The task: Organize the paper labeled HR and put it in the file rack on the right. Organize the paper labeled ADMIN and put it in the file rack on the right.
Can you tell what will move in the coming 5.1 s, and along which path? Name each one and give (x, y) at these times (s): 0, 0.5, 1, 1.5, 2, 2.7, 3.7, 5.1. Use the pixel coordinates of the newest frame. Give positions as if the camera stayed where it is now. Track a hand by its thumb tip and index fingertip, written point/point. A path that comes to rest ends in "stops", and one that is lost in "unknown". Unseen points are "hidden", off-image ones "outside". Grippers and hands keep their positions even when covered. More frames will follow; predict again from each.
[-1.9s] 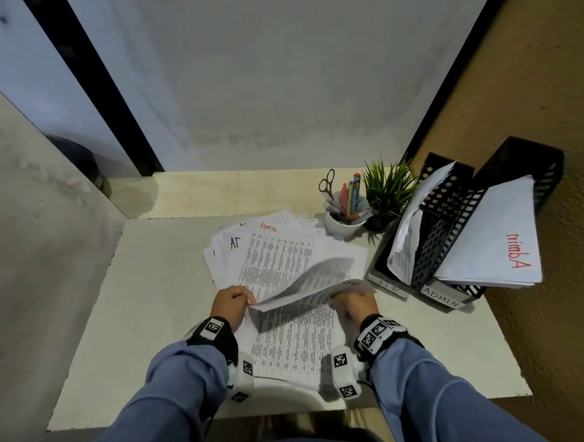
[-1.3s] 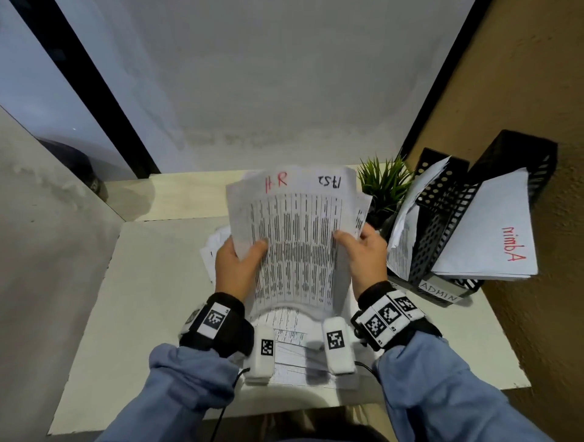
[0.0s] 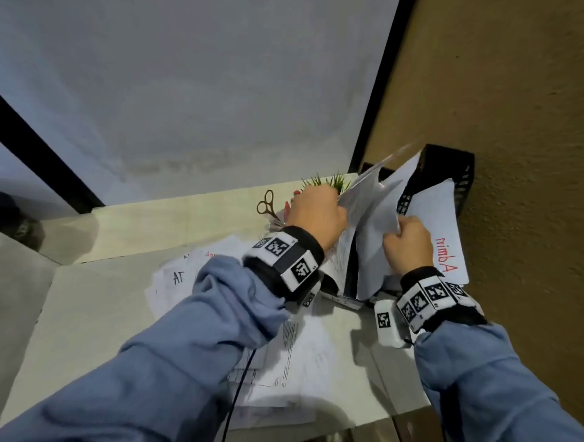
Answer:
papers labeled HR in red: (351, 219) (362, 223) (353, 239) stops
papers labeled ADMIN in red and black: (214, 253) (214, 253) (214, 253) (214, 253) (210, 322) (232, 362) (233, 371) (234, 368)
left hand: (338, 202)/(332, 208) (357, 236)/(341, 219) (216, 318)/(195, 313) (216, 336)/(174, 326) (174, 338)/(182, 331) (185, 328)/(179, 325) (181, 365)/(188, 360) (182, 348)/(195, 340)
right hand: (392, 233)/(387, 224) (368, 250)/(369, 228) (291, 291)/(287, 286) (276, 334)/(282, 316) (270, 337)/(275, 327) (277, 331)/(275, 322) (291, 344)/(291, 330) (288, 332)/(291, 318)

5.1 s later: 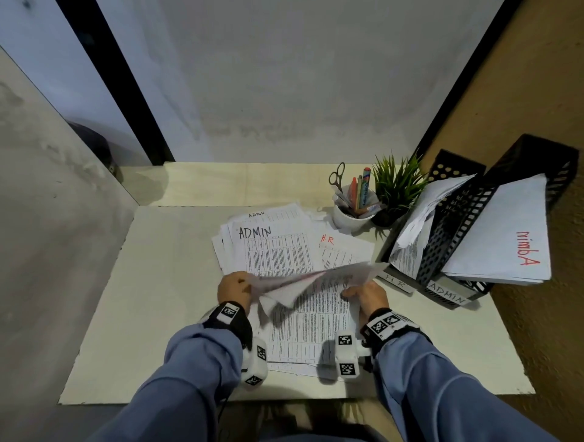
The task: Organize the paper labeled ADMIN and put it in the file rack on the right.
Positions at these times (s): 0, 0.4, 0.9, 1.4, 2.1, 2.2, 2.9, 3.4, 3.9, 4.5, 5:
papers labeled ADMIN in red and black: (306, 312) (307, 314) (303, 312) (303, 317) (304, 307) (305, 306) (295, 272) (309, 242) (316, 246) (345, 240) (519, 180)
left hand: (245, 292)/(256, 288) (250, 276)/(237, 273) (239, 292)/(252, 286) (252, 281)/(259, 284) (241, 257)/(243, 264) (221, 246)/(218, 249) (256, 252)/(250, 255) (276, 255)/(267, 231) (282, 243)/(283, 239) (313, 240)/(314, 249) (464, 203)/(495, 167)
right hand: (344, 297)/(348, 286) (341, 306)/(342, 296) (342, 308)/(342, 299) (339, 302)/(340, 293) (336, 303)/(338, 297) (341, 301)/(342, 293) (342, 293)/(342, 284) (346, 256)/(344, 246) (338, 238)/(346, 230) (387, 246)/(385, 236) (490, 258)/(501, 267)

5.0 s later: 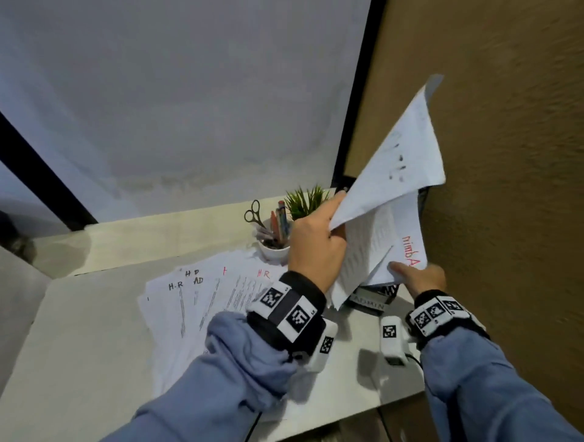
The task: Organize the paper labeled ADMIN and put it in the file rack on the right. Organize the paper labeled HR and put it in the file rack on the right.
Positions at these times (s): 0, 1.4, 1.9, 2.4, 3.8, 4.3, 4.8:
papers labeled ADMIN in red and black: (383, 196) (392, 234) (409, 230) stops
papers labeled HR in red: (242, 296) (242, 296) (242, 296) (238, 334) (245, 330) (224, 291) (242, 229)
left hand: (332, 225)/(347, 192) (333, 269)/(352, 254) (231, 337)/(200, 324) (199, 363)/(218, 358) (215, 352)/(223, 325) (207, 299)/(208, 305) (212, 222)/(209, 240)
right hand: (389, 264)/(402, 269) (425, 217)/(425, 193) (296, 333)/(297, 328) (281, 331)/(287, 324) (276, 327)/(280, 305) (260, 301)/(259, 301) (311, 238)/(349, 233)

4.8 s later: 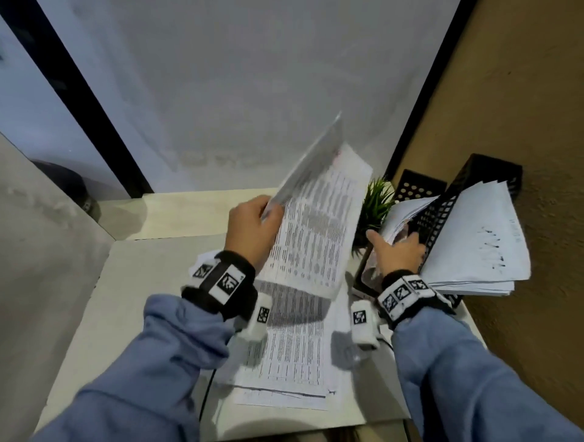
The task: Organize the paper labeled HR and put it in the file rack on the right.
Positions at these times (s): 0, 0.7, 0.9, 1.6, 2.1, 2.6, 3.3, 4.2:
papers labeled HR in red: (315, 219) (410, 220) (414, 211) (389, 241) stops
papers labeled ADMIN in black: (287, 337) (287, 337) (287, 337) (287, 337) (287, 337) (295, 316) (299, 322) (289, 273)
left hand: (280, 207)/(278, 225) (398, 193)/(397, 196) (401, 204)/(397, 211) (272, 269)/(264, 268) (254, 322)/(236, 312) (244, 312)/(223, 324) (247, 326)/(249, 324) (276, 280)/(271, 282)
right hand: (371, 234)/(411, 234) (417, 234)/(414, 210) (414, 234)/(420, 201) (343, 293)/(344, 294) (328, 331)/(334, 324) (336, 312)/(339, 307) (331, 315)/(330, 293) (324, 277)/(323, 269)

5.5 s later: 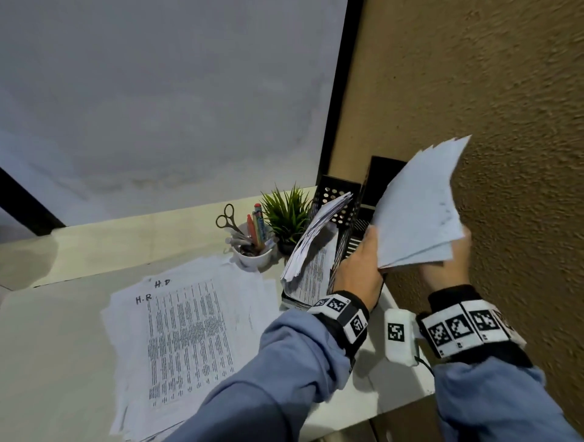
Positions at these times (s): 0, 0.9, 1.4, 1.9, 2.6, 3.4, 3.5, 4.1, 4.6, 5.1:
papers labeled ADMIN in black: (420, 210) (390, 237) stops
papers labeled HR in black: (182, 342) (182, 342) (182, 342) (182, 342) (189, 339) (206, 351) (204, 350) (208, 355) (209, 367) (208, 363)
left hand: (368, 265)/(372, 223) (226, 317)/(234, 313) (175, 365)/(141, 367) (140, 375)/(127, 371) (145, 338)/(129, 340) (166, 350)/(164, 343) (167, 350)/(162, 344) (149, 359)/(154, 346) (136, 363)/(153, 347) (145, 351)/(136, 347)
right hand: (413, 225)/(410, 216) (342, 250)/(336, 236) (242, 363)/(247, 358) (231, 357)/(239, 352) (251, 343)/(243, 344) (234, 332)/(257, 303) (233, 323)/(245, 306) (243, 329)/(250, 323) (258, 328)/(248, 323) (251, 333)/(247, 331)

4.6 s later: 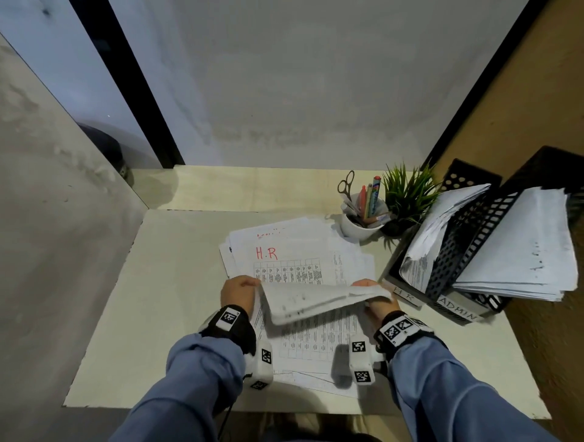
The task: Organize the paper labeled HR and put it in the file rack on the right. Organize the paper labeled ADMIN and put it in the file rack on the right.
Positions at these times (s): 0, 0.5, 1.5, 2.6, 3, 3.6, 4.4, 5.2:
papers labeled HR in red: (429, 235) (429, 235) (429, 235) (429, 235) (449, 224) hidden hidden hidden
papers labeled HR in black: (315, 317) (314, 314) (316, 299) (348, 192) (410, 199) (471, 202) (434, 227) (434, 227)
faintly printed papers labeled ADMIN: hidden hidden hidden (329, 319) (329, 319) (329, 319) (329, 319) (314, 295)
left hand: (249, 294)/(264, 285) (257, 286)/(248, 281) (261, 255)/(265, 254) (298, 213)/(298, 220) (366, 182)/(371, 192) (450, 200)/(447, 201) (301, 265)/(291, 262) (274, 303)/(268, 308)
right hand: (359, 296)/(353, 289) (352, 299)/(351, 296) (350, 286)/(354, 277) (404, 211)/(422, 197) (443, 242)/(442, 239) (477, 213)/(484, 187) (386, 272)/(394, 283) (347, 305)/(356, 299)

